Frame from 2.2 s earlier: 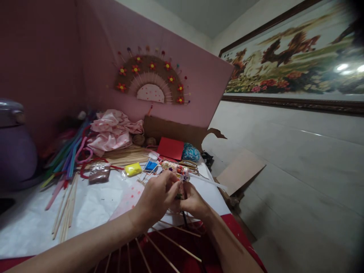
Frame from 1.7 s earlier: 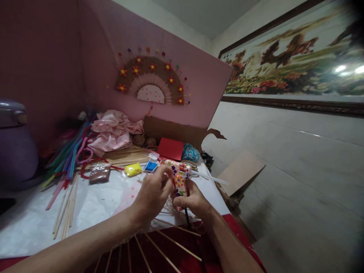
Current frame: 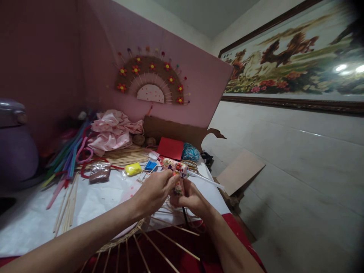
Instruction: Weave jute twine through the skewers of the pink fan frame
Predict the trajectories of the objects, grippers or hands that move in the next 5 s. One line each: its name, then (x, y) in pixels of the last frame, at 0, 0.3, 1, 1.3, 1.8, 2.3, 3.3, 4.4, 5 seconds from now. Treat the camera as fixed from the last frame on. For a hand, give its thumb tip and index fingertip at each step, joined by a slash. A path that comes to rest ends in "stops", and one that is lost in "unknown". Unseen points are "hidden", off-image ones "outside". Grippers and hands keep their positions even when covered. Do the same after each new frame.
left hand: (179, 175)/(173, 188) (177, 175)/(170, 187) (177, 175)/(175, 179) (176, 176)/(180, 172) (178, 176)/(178, 178) (172, 167)/(168, 181) (169, 173)/(171, 175) (176, 177)/(177, 178) (174, 175)/(177, 176)
right hand: (175, 202)/(175, 195) (174, 203)/(175, 195) (174, 203)/(172, 194) (175, 208)/(171, 197) (174, 207)/(171, 198) (181, 200)/(175, 187) (177, 206)/(173, 194) (176, 208)/(174, 200) (175, 208)/(170, 197)

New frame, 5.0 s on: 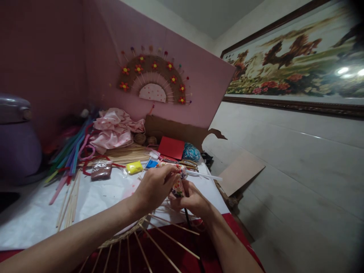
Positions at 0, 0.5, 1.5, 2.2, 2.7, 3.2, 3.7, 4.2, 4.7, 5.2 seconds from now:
left hand: (175, 174)/(179, 175) (171, 175)/(176, 176) (180, 175)/(173, 185) (178, 174)/(174, 188) (180, 175)/(176, 188) (181, 177)/(172, 186) (182, 179)/(172, 185) (178, 178)/(172, 186) (180, 172)/(171, 188) (177, 172)/(171, 187)

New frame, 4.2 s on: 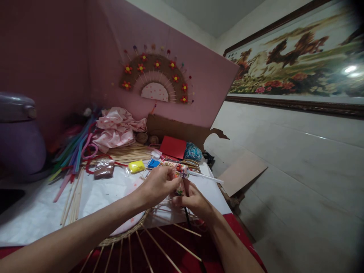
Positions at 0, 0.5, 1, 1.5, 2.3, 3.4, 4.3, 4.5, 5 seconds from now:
floral hot glue gun: (180, 174) (181, 174) (180, 174) (180, 173) (188, 166) hidden (192, 166) stops
pink fan frame with skewers: (133, 220) (133, 220) (133, 220) (133, 220) (133, 220) (133, 220) (133, 220) (133, 220) (130, 210)
left hand: (181, 178)/(174, 186) (182, 172)/(174, 187) (179, 172)/(174, 187) (169, 167)/(166, 174) (171, 168)/(169, 172) (208, 155)/(201, 165) (127, 174)/(119, 188) (131, 178)/(126, 186) (140, 157)/(139, 154)
right hand: (175, 200)/(174, 192) (176, 200)/(173, 190) (176, 201)/(173, 191) (177, 197)/(173, 186) (185, 184)/(183, 170) unknown

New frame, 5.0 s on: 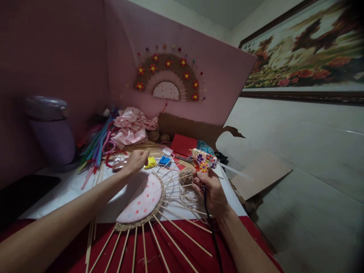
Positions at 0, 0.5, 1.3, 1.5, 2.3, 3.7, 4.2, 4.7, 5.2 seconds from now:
floral hot glue gun: (203, 161) (205, 161) (185, 160) (179, 159) (178, 162) (175, 162) stops
pink fan frame with skewers: (143, 199) (137, 199) (136, 199) (129, 204) (125, 195) (126, 195) (123, 196) (119, 196) (116, 196)
left hand: (152, 153)/(151, 150) (151, 156)/(152, 158) (158, 168)/(152, 162) (158, 167)/(154, 162) (155, 159)/(157, 161) (156, 165)/(157, 164) (155, 163)/(156, 163) (156, 163)/(156, 163) (156, 165)/(154, 165)
right hand: (199, 172)/(198, 162) (200, 171)/(200, 167) (181, 172)/(184, 175) (176, 170)/(180, 173) (175, 171)/(176, 175) (170, 166)/(173, 176) (172, 165)/(176, 176) stops

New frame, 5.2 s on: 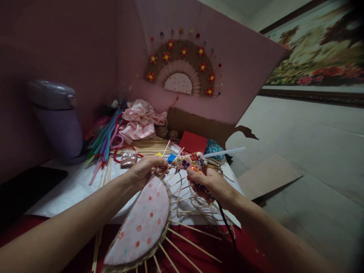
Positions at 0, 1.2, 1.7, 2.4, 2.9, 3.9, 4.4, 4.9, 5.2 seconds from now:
floral hot glue gun: (191, 162) (191, 162) (190, 162) (194, 163) (201, 170) (199, 172) stops
right hand: (186, 169)/(192, 179) (185, 169)/(195, 183) (186, 169)/(195, 184) (189, 168)/(196, 182) (196, 176)/(206, 194) (194, 179)/(204, 196) stops

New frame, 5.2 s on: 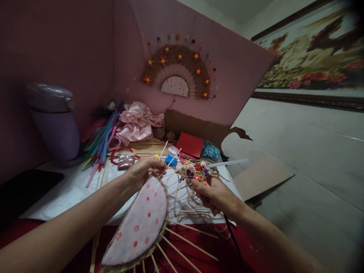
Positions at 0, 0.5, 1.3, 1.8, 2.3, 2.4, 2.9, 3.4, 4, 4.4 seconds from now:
floral hot glue gun: (195, 173) (195, 173) (222, 157) (246, 183) (241, 188) (242, 187) (234, 197) (229, 198) stops
jute twine: (196, 201) (196, 201) (196, 201) (196, 201) (196, 201) (196, 201) (196, 201) (196, 201) (183, 191) (183, 190)
right hand: (191, 179)/(201, 197) (191, 178)/(200, 193) (220, 161)/(212, 170) (240, 189)/(248, 204) (236, 192)/(228, 192) (238, 190)/(231, 189) (241, 205)/(230, 192) (226, 179)/(224, 180) (177, 166)/(175, 166) (177, 165)/(175, 166)

